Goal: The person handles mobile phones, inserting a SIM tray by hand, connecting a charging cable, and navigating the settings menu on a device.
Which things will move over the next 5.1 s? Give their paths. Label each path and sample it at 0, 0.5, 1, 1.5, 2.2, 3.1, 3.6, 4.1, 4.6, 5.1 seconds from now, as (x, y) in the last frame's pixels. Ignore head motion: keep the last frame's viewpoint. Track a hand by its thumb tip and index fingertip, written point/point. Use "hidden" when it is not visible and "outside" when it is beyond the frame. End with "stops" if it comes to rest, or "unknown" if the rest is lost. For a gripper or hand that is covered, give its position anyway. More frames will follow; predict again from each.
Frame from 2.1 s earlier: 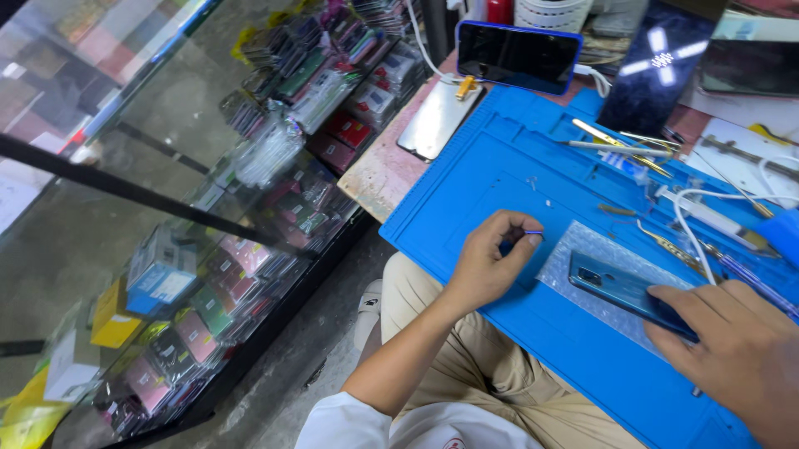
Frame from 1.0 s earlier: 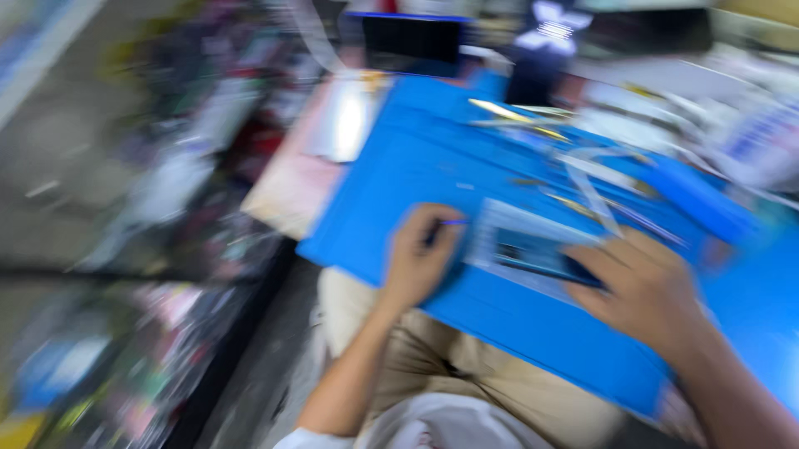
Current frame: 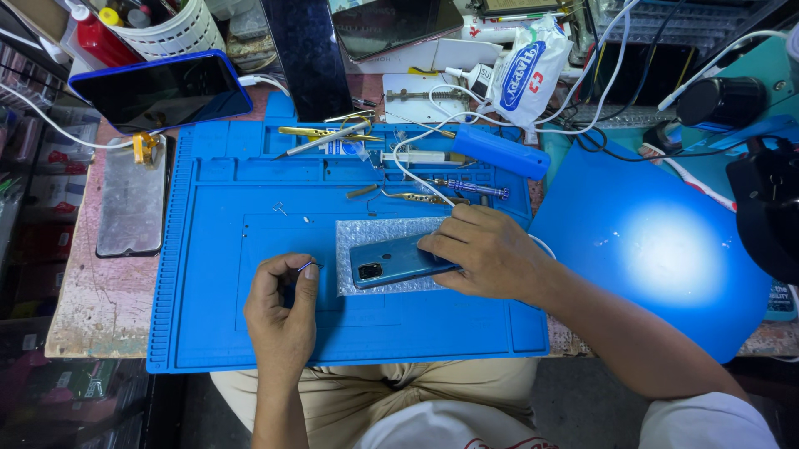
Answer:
teal-backed smartphone: (407, 258) (407, 258) (407, 259) (408, 261) (414, 273) stops
small SIM tray: (306, 264) (309, 267) (304, 268) (316, 259) (331, 255) (323, 250) (330, 223) hidden hidden hidden
black-screened phone with dark blue edges: hidden hidden hidden hidden hidden (572, 13) (439, 206) (400, 268) (376, 267) (415, 285)
bubble wrap sleeve with black writing: hidden hidden hidden hidden hidden (566, 16) (429, 217) (387, 281) (361, 270) (266, 240)
left hand: (313, 268)/(305, 261) (316, 269)/(308, 263) (314, 269)/(308, 262) (311, 265)/(307, 259) (310, 265)/(313, 263) (300, 268)/(309, 252) (327, 249)/(303, 216) (390, 269)/(324, 215) (252, 244)/(311, 230) (143, 232)/(203, 198)
right hand: (437, 279)/(425, 248) (438, 283)/(424, 249) (439, 282)/(425, 249) (440, 290)/(423, 249) (606, 7)/(592, 19) (579, 13)/(562, 17) (471, 218)/(446, 238) (431, 250)/(415, 277) (437, 259)/(421, 276) (448, 279)/(424, 291)

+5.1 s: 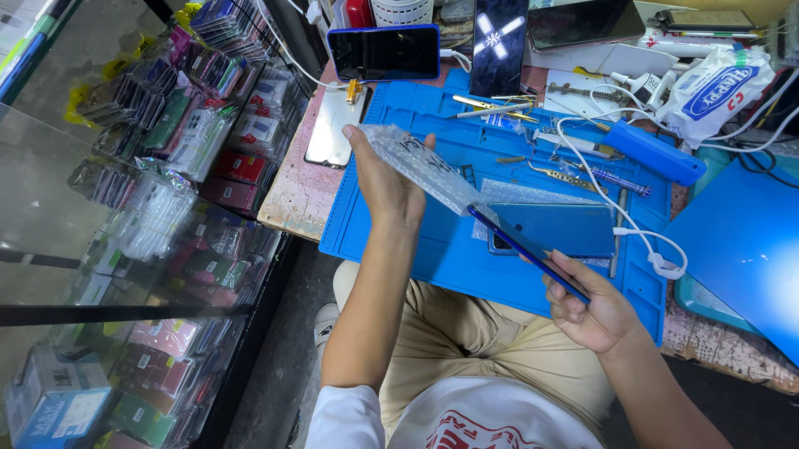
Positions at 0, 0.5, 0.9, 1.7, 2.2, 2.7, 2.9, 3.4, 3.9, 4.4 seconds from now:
small SIM tray: hidden (460, 172) (460, 172) (520, 194) (516, 190) (524, 194) (522, 196) (519, 195) (517, 195) (523, 198)
black-screened phone with dark blue edges: (529, 254) (598, 231) (559, 251) (578, 240) stops
bubble wrap sleeve with black writing: (422, 168) (406, 187) (376, 176) (398, 189) stops
left hand: (342, 133)/(385, 122) (377, 147)/(343, 128) (464, 182)/(456, 151) (507, 190)/(504, 193) (505, 191)/(497, 180) (508, 211)/(509, 198) (509, 210)/(512, 197) (505, 209)/(508, 195) (501, 208)/(505, 196) (508, 216)/(514, 202)
right hand: (565, 258)/(536, 262) (649, 248)/(625, 247) (613, 271)/(587, 250) (617, 279)/(604, 249) stops

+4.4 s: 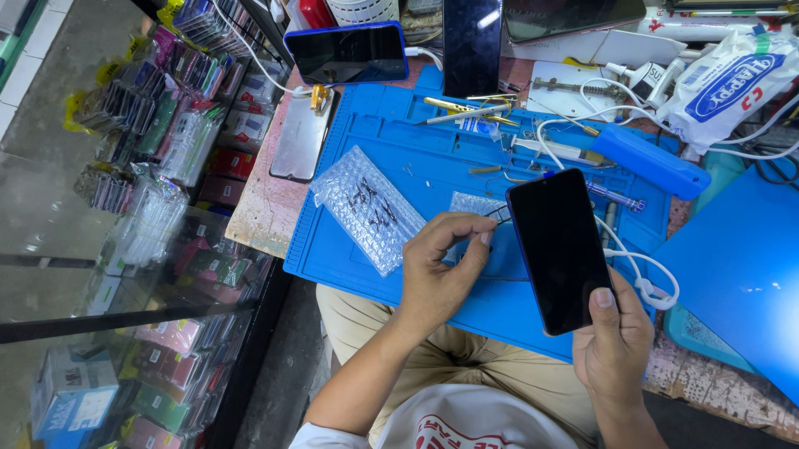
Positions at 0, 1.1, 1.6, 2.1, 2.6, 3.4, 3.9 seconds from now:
black-screened phone with dark blue edges: (561, 252) (557, 255) (549, 256) (554, 256) (541, 258) (529, 254) (532, 255)
bubble wrap sleeve with black writing: (370, 207) (370, 207) (370, 207) (370, 207) (370, 207) (426, 174) (366, 184)
left hand: (483, 234)/(488, 220) (486, 241)/(497, 229) (486, 246)/(497, 229) (481, 231)/(484, 197) (486, 235)/(489, 200) (431, 221)/(423, 202) (392, 197)/(403, 155)
right hand: (604, 292)/(591, 260) (607, 280)/(578, 261) (597, 291)/(583, 260) (596, 291)/(574, 260) (584, 289)/(570, 258) (569, 288)/(561, 257) (574, 285)/(555, 256)

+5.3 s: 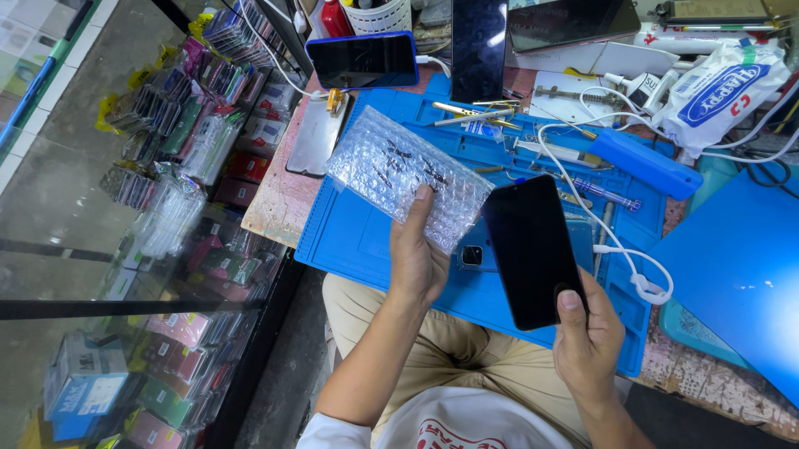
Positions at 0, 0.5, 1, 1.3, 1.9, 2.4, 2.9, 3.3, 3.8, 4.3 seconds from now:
teal-backed smartphone: (483, 249) (483, 249) (483, 249) (483, 249) (483, 249) (483, 249) (483, 249) (520, 261) (508, 237) (530, 217)
black-screened phone with dark blue edges: (534, 253) (500, 271) (564, 250) (659, 98) hidden hidden hidden hidden hidden hidden
bubble wrap sleeve with black writing: (409, 177) (442, 188) (572, 245) (679, 87) hidden hidden hidden hidden hidden hidden
white charging cable: (605, 228) (605, 228) (605, 228) (605, 228) (605, 228) (605, 228) (605, 228) (605, 228) (605, 228) (542, 171)
left hand: (423, 190)/(437, 175) (444, 203)/(471, 176) (572, 287)/(581, 272) (634, 148)/(628, 102) unknown
right hand: (568, 298)/(567, 264) (548, 298)/(534, 267) (551, 336)/(669, 279) (605, 368)/(684, 323) (623, 347)/(650, 311) (616, 342)/(630, 306) (632, 338)/(659, 308) (551, 314)/(549, 255) (529, 259)/(521, 204) (548, 225)/(557, 178)

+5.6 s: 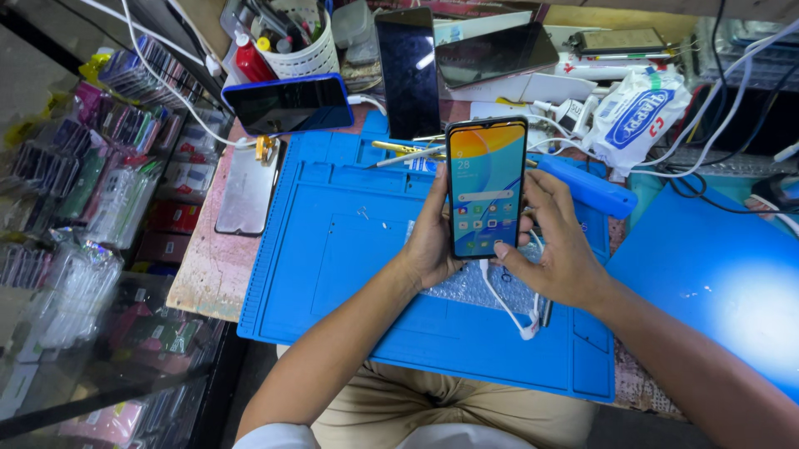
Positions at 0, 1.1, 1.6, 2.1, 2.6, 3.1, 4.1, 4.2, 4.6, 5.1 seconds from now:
teal-backed smartphone: (486, 188) (513, 206) (455, 203) (393, 201) (457, 186) (512, 188) (516, 194) (515, 195) (516, 195) (518, 187)
white charging cable: (518, 324) (555, 311) (505, 318) (453, 324) (508, 335) (516, 335) (534, 348) stops
left hand: (434, 166)/(515, 184) (462, 160)/(512, 165) unknown
right hand: (499, 253)/(520, 175) (465, 249)/(455, 230) unknown

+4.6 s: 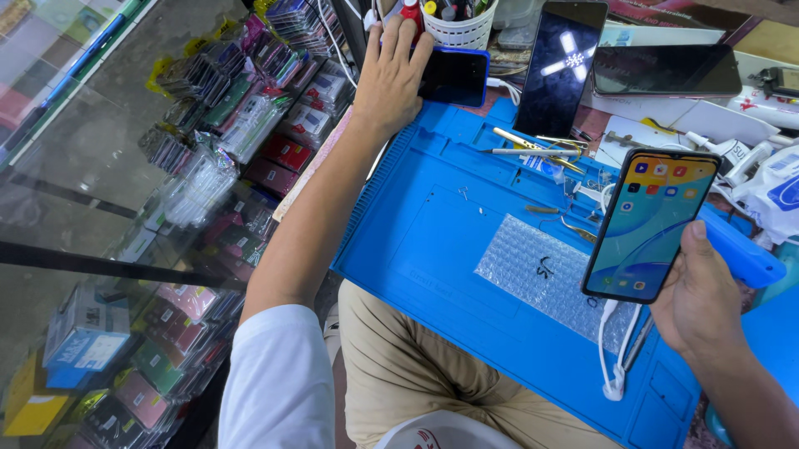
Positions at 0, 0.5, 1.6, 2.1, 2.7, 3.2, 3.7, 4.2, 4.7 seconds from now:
teal-backed smartphone: (649, 226) (654, 220) (664, 201) (663, 198) (675, 196) (663, 207) (651, 197) stops
white charging cable: (612, 389) (611, 387) (597, 366) (599, 366) (605, 364) (615, 370) stops
left hand: (418, 95)/(426, 33) (564, 182)/(558, 145) (609, 180)/(672, 211) (608, 178)/(675, 219) (613, 172)/(688, 221) (607, 179)/(695, 218) (597, 175)/(668, 209) (598, 175)/(670, 214) (600, 173)/(674, 209)
right hand: (698, 224)/(647, 210) (715, 219)/(647, 204) (656, 262)/(669, 213) (636, 273)/(666, 209) (630, 279)/(687, 207) (653, 264)/(767, 206) (673, 249)/(717, 235) (652, 264)/(672, 232) (643, 267)/(661, 238)

